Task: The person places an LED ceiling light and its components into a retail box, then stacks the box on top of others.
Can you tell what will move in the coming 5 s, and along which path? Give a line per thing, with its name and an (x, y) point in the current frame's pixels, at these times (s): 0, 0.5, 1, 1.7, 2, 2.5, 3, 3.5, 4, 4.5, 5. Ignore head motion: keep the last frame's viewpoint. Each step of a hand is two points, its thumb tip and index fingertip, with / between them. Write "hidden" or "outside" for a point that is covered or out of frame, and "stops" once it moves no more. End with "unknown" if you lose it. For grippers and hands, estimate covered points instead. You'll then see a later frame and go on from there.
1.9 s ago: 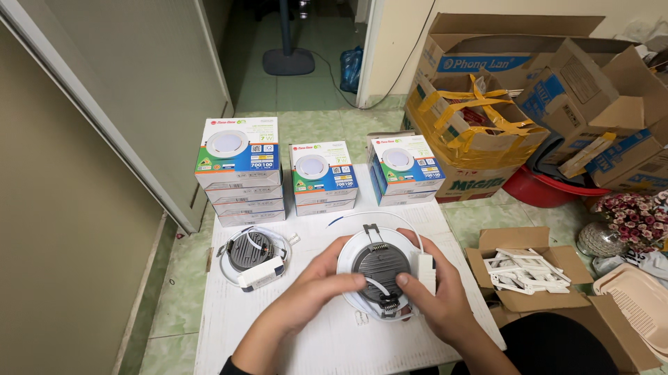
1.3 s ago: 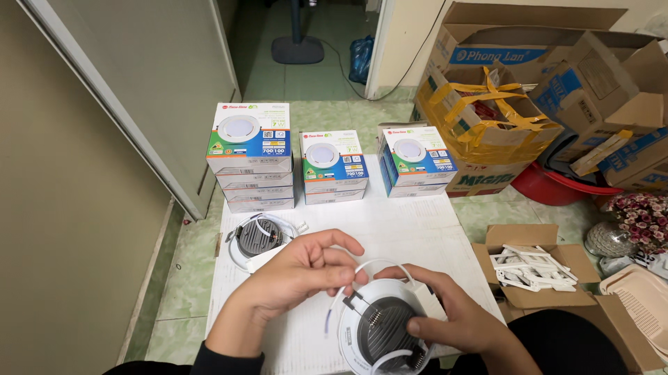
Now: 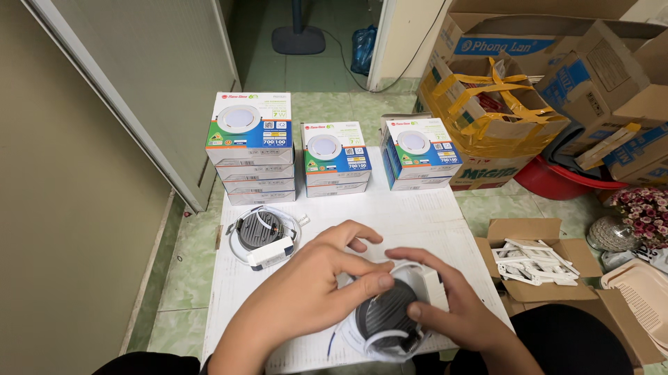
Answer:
round white LED ceiling light with driver: (389, 312) (407, 259) (401, 256) (406, 254) (406, 256) (410, 253) (401, 250) (418, 241) (418, 240) (418, 243) (422, 247)
left hand: (387, 279)/(396, 281) (360, 257)/(360, 255) (356, 257)/(359, 250) (361, 239)/(374, 236) (368, 255)/(380, 232) (385, 273)/(388, 223) (376, 261)/(380, 221) (382, 245)/(376, 240) (382, 245)/(370, 230) (380, 241)/(385, 240) (381, 241)/(387, 241)
right hand: (408, 305)/(391, 254) (430, 263)/(439, 221) (421, 265)/(441, 228) (429, 256)/(438, 224) (432, 257)/(432, 224) (435, 246)/(436, 221) (429, 254)/(430, 219) (437, 260)/(462, 229) (436, 261)/(464, 232) (434, 265)/(465, 238) (431, 274)/(465, 254)

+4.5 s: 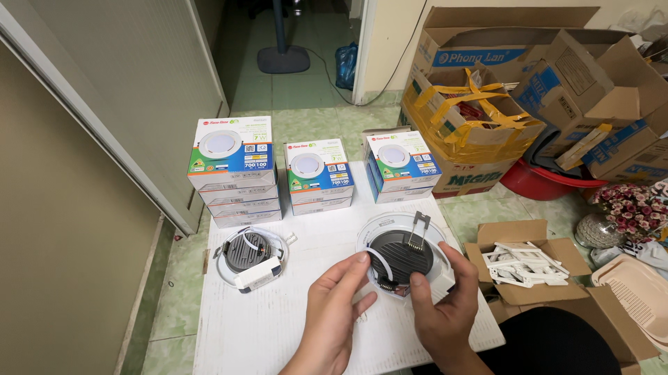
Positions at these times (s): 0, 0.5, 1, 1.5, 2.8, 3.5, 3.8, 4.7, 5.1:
round white LED ceiling light with driver: (402, 256) (406, 260) (482, 211) (555, 212) (427, 238) (341, 236) (347, 219) (342, 192) (338, 196)
white and blue LED light retail box: (402, 160) (402, 160) (402, 160) (411, 157) (349, 253) (322, 302) (316, 285) (326, 244) (329, 244)
left hand: (363, 257)/(369, 255) (364, 257)/(371, 256) (387, 224)/(380, 213) (410, 145)/(365, 149) (328, 209)/(320, 182) (310, 227)/(331, 215) (294, 205)/(309, 223) (299, 217)/(300, 198) (293, 228)/(305, 191)
right hand: (419, 277)/(447, 249) (417, 286)/(448, 264) (501, 234)/(528, 205) (590, 227)/(607, 200) (458, 230)/(448, 192) (362, 217)/(347, 185) (370, 203)/(362, 171) (368, 206)/(368, 164) (364, 214)/(364, 173)

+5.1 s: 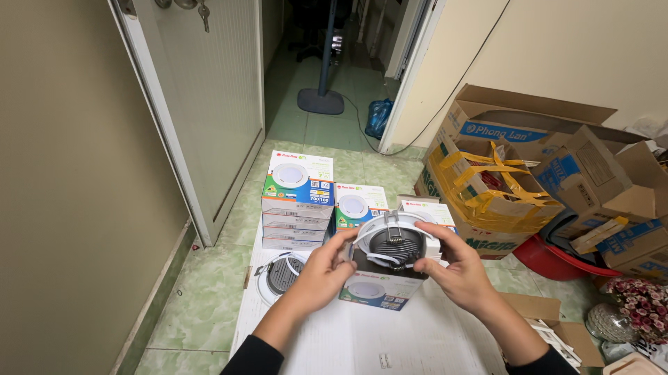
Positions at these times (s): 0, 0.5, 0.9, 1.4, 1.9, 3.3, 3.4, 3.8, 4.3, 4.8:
round white LED ceiling light with driver: (394, 244) (394, 244) (393, 243) (390, 248) (391, 250) (390, 260) (388, 260) (386, 262) (384, 264) (383, 267)
left hand: (350, 265)/(364, 233) (354, 261)/(359, 244) (356, 262)/(362, 240) (356, 258)/(352, 251) (356, 251)/(357, 237) (354, 260)/(359, 252) (355, 259)/(357, 252) (356, 258)/(359, 254) (364, 261)/(359, 255) (377, 273)/(384, 256)
right hand: (414, 265)/(418, 227) (414, 263)/(418, 227) (408, 266)/(417, 229) (405, 271)/(414, 235) (409, 266)/(416, 236) (410, 284)/(412, 240) (411, 283)/(411, 240) (412, 280)/(407, 245) (409, 284)/(402, 249) (411, 284)/(385, 257)

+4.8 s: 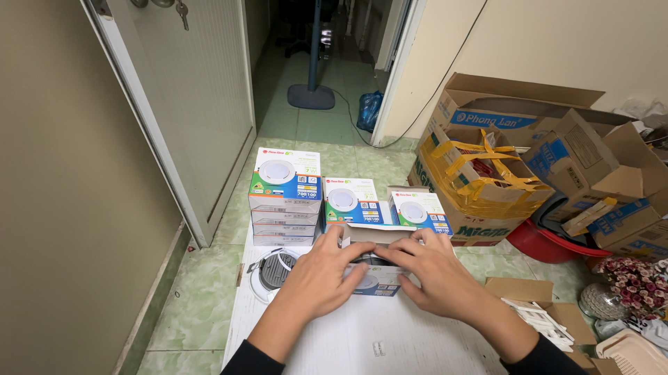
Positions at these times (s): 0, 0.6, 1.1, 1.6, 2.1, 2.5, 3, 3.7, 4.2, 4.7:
white and blue LED light retail box: (373, 273) (379, 271) (391, 266) (393, 261) stops
small white wire connector: (379, 349) (379, 349) (386, 333) (418, 231) (407, 245) (410, 247) (414, 246) (421, 251) (419, 245) (418, 245)
left hand: (365, 266)/(372, 248) (363, 273)/(366, 237) (357, 249)/(355, 251) (412, 240)/(412, 223) (403, 257)/(401, 237) (405, 258)/(403, 237) (410, 254)/(412, 241) (418, 260)/(420, 242) (414, 259)/(415, 235) (414, 256)/(411, 231)
right hand: (401, 275)/(373, 250) (391, 338)/(379, 315) (384, 342)/(374, 330) (416, 248)/(417, 225) (412, 269)/(413, 239) (413, 262)/(408, 245) (416, 263)/(413, 244) (426, 258)/(419, 259) (424, 263)/(416, 254) (420, 259)/(414, 262)

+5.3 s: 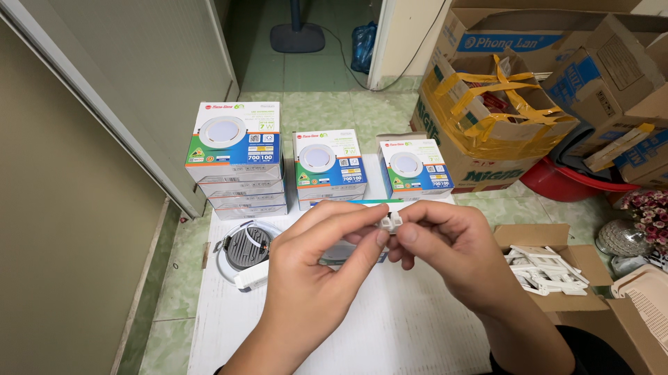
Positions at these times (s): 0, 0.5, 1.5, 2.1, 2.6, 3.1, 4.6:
left hand: (381, 233)/(385, 211) (383, 235)/(386, 215) (386, 239)/(387, 210) (384, 240)/(382, 212) (385, 241)/(381, 222) (381, 239)/(380, 217) (391, 245)/(377, 223)
right hand: (401, 229)/(398, 242) (400, 231)/(391, 233) (390, 245)/(394, 207) stops

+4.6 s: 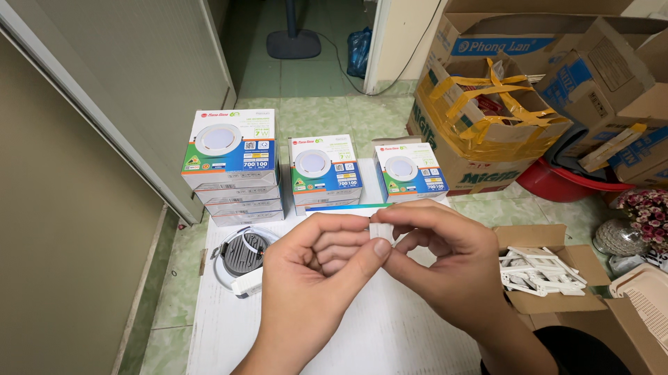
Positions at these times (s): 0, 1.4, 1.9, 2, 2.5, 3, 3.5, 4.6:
round white LED ceiling light with driver: hidden (349, 230) (351, 253) (351, 256) (343, 245) (348, 239) hidden hidden
white and blue LED light retail box: (350, 210) (351, 241) (351, 244) (352, 247) (350, 237) (348, 244) (347, 240) (347, 237)
small white wire connector: (381, 232) (397, 231) (403, 242) (398, 247) hidden hidden hidden hidden
left hand: (384, 249)/(370, 227) (336, 228)/(319, 214) (321, 229)/(329, 224) (321, 234)/(329, 231) (307, 235)/(322, 226) (305, 233)/(323, 212) (322, 238)/(329, 227) (327, 258)/(315, 207)
right hand: (380, 250)/(383, 215) (397, 249)/(392, 225) (410, 250)/(397, 238) (407, 255)/(390, 244) (354, 265)/(327, 250) (404, 218)/(398, 194) (383, 231)/(372, 220) (379, 249)/(377, 214)

